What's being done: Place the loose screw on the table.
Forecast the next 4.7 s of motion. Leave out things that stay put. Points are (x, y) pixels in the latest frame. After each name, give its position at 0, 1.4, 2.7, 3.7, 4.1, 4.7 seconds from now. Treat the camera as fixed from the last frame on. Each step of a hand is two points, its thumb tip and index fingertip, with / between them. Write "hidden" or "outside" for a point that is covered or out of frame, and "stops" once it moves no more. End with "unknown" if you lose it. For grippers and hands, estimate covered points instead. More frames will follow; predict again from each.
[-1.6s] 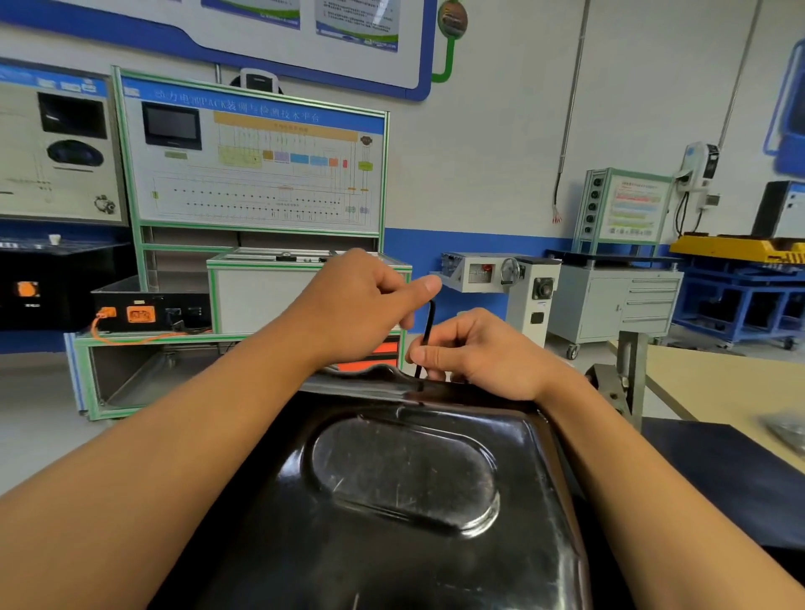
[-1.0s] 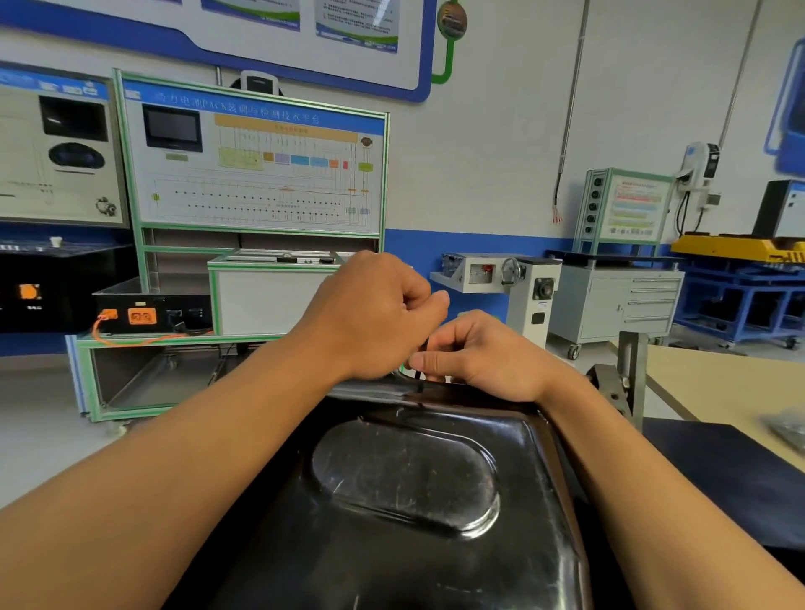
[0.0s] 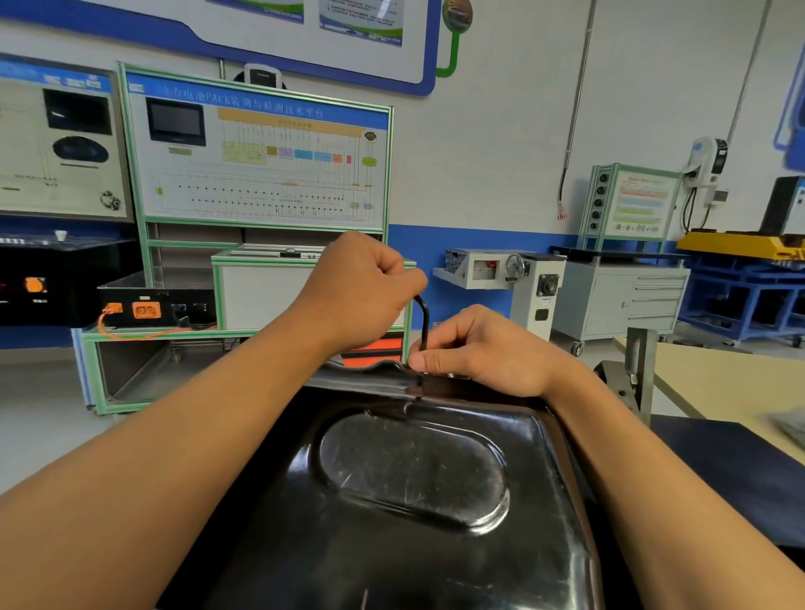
black L-shaped hex key: (425, 327) (431, 327) (427, 334) (420, 360) (406, 329) (431, 332)
left hand: (409, 281)/(380, 308) (408, 282)/(409, 285) (432, 286)/(442, 304) (437, 294)/(451, 310) (428, 259)/(421, 308) (434, 290)/(450, 295)
right hand: (411, 358)/(406, 367) (410, 350)/(427, 375) (408, 358)/(415, 380) (413, 354)/(430, 380) (404, 354)/(408, 385) (406, 350)/(425, 385)

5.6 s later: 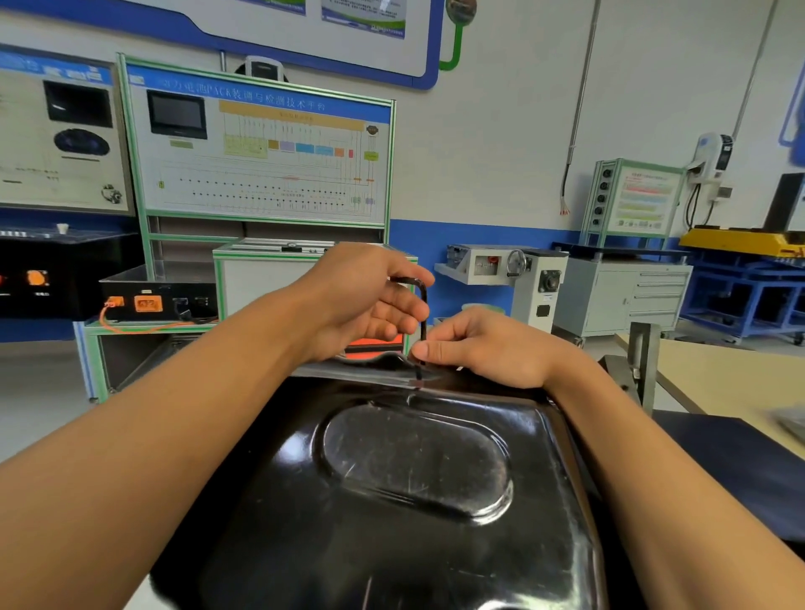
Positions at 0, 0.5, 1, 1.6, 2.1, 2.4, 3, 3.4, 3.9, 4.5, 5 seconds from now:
black L-shaped hex key: (424, 322) (433, 329) (420, 324) (439, 322) (419, 336) (414, 318) (437, 324) (422, 326) (426, 328) (420, 319) (421, 294)
left hand: (417, 272)/(434, 284) (448, 285)/(470, 297) (481, 269)/(428, 312) (448, 276)/(467, 299) (480, 292)/(441, 309) (434, 254)/(419, 301) (455, 291)/(469, 296) (492, 290)/(439, 308) (485, 288)/(442, 313) (435, 258)/(428, 304) (406, 212)/(409, 258)
right hand: (405, 348)/(424, 379) (407, 350)/(436, 382) (405, 348)/(423, 380) (409, 350)/(432, 371) (407, 349)/(424, 378) (407, 349)/(405, 367) (411, 349)/(424, 375) (407, 349)/(419, 378) (409, 348)/(417, 372) (411, 349)/(411, 367) (417, 362)/(412, 358)

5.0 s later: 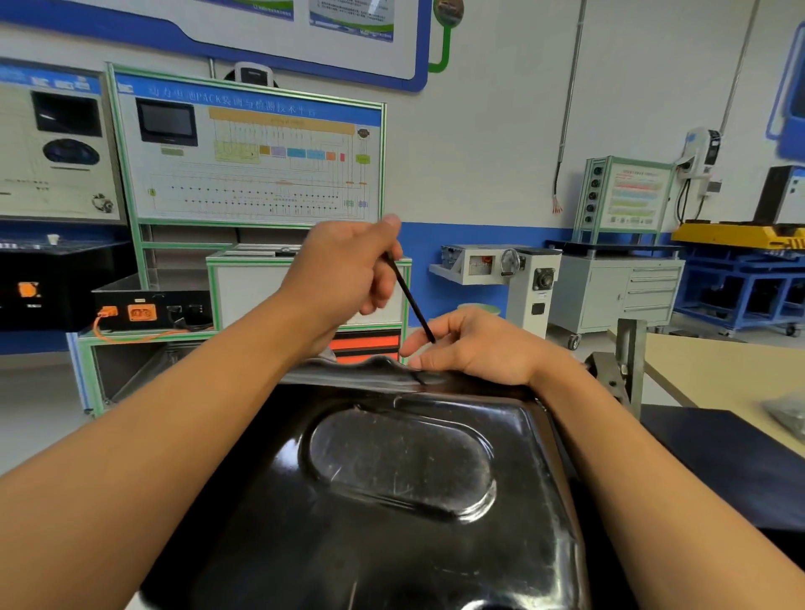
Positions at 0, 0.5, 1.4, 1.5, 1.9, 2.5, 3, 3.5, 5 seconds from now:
black L-shaped hex key: (409, 297) (398, 291) (406, 328) (406, 329) (407, 334) (408, 334) (415, 337) (414, 327) (411, 321)
left hand: (391, 217)/(396, 262) (381, 209)/(383, 258) (417, 256)/(392, 306) (421, 260)/(396, 309) (426, 267)/(409, 311) (426, 265)/(410, 309) (435, 294)/(416, 331) (417, 260)/(416, 301) (418, 261)/(416, 299)
right hand: (408, 365)/(403, 361) (422, 373)/(406, 360) (446, 372)/(415, 363) (441, 373)/(414, 364) (431, 371)/(412, 367) (415, 367)/(405, 359) (416, 366)/(403, 358) (441, 369)/(412, 363) (438, 370)/(406, 369)

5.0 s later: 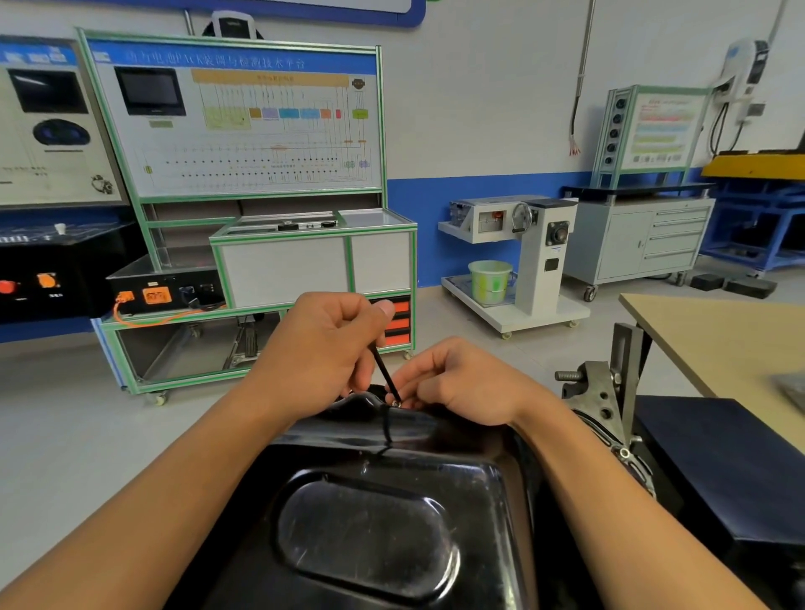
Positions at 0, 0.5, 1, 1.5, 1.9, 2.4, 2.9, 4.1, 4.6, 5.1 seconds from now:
black L-shaped hex key: (382, 369) (389, 368) (398, 370) (387, 362) (397, 359) (375, 362) (403, 356) (390, 367) (393, 365) (400, 360)
left hand: (389, 300)/(385, 349) (407, 308)/(406, 340) (418, 320)/(373, 361) (397, 324)/(408, 339) (390, 321)/(420, 334) (394, 295)/(388, 355) (392, 319)/(427, 336) (385, 319)/(423, 330) (418, 320)/(406, 352) (385, 318)/(411, 327)
right hand: (421, 394)/(390, 393) (419, 395)/(389, 390) (388, 388)/(388, 392) (387, 388)/(383, 384) (392, 386)/(385, 389) (383, 383)/(383, 394) (392, 385)/(394, 394) (385, 387)/(388, 397) stops

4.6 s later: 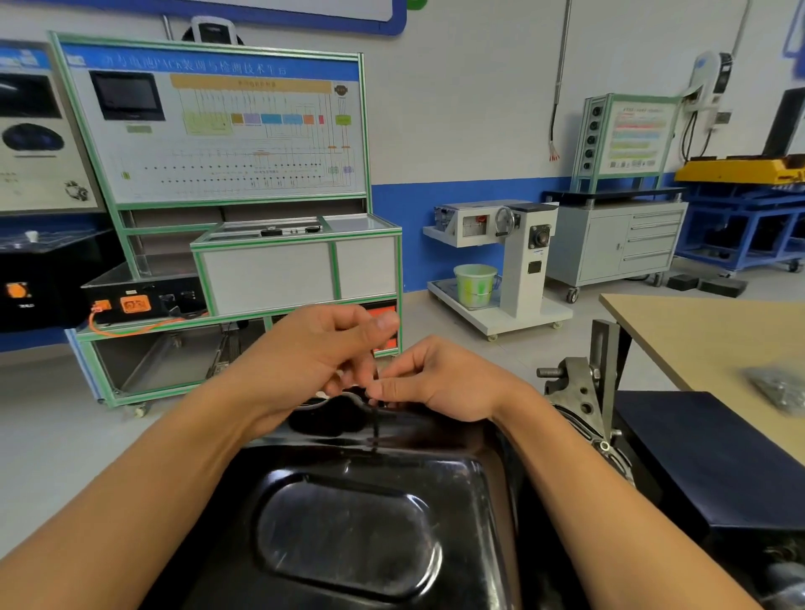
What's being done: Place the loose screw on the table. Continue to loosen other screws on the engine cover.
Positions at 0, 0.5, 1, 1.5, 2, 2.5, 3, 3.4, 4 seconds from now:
black L-shaped hex key: (375, 365) (382, 359) (377, 345) (495, 318) outside outside outside (281, 286) (313, 332)
small metal screw: hidden hidden hidden (532, 392) outside outside hidden hidden hidden
left hand: (397, 317)/(388, 351) (366, 317)/(392, 326) (367, 301)/(377, 311) (463, 265)/(477, 271) outside outside outside (283, 259)/(291, 278) (329, 352)/(324, 301)
right hand: (371, 389)/(370, 396) (367, 386)/(380, 404) (376, 397)/(370, 383) (552, 395)/(527, 342) outside outside outside (282, 313)/(302, 334) (321, 353)/(340, 374)

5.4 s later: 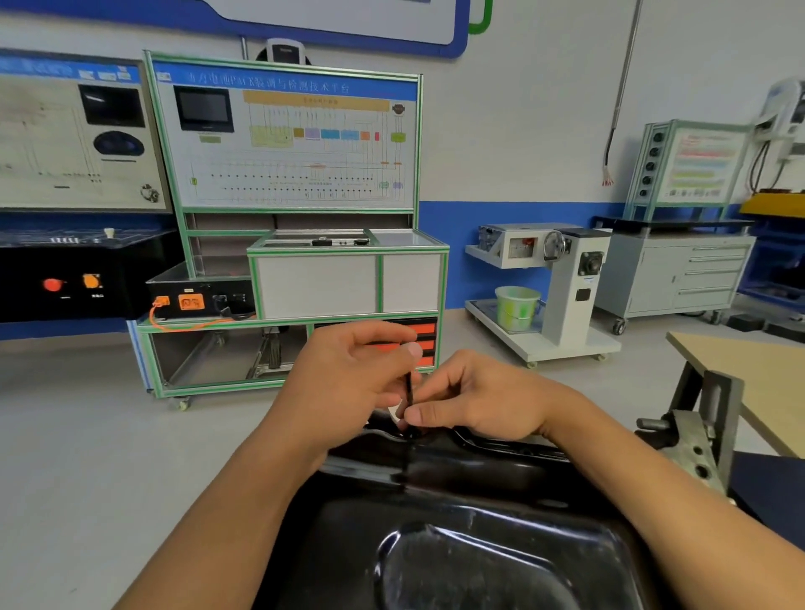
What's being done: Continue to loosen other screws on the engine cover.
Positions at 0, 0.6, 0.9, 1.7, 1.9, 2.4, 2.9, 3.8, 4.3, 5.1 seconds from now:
left hand: (417, 347)/(421, 341) (386, 353)/(372, 391) (436, 333)/(415, 362) (381, 352)/(422, 353) (400, 349)/(429, 344) (377, 340)/(406, 336) (418, 336)/(405, 380) (416, 346)/(425, 352) (416, 344)/(421, 357) (391, 335)/(388, 352)
right hand: (407, 411)/(402, 417) (396, 399)/(400, 391) (401, 393)/(417, 392) (409, 396)/(414, 409) (415, 390)/(409, 400) (404, 413)/(394, 414) (414, 398)/(407, 408) (400, 412)/(423, 434) (406, 392)/(425, 425) (399, 407)/(400, 423)

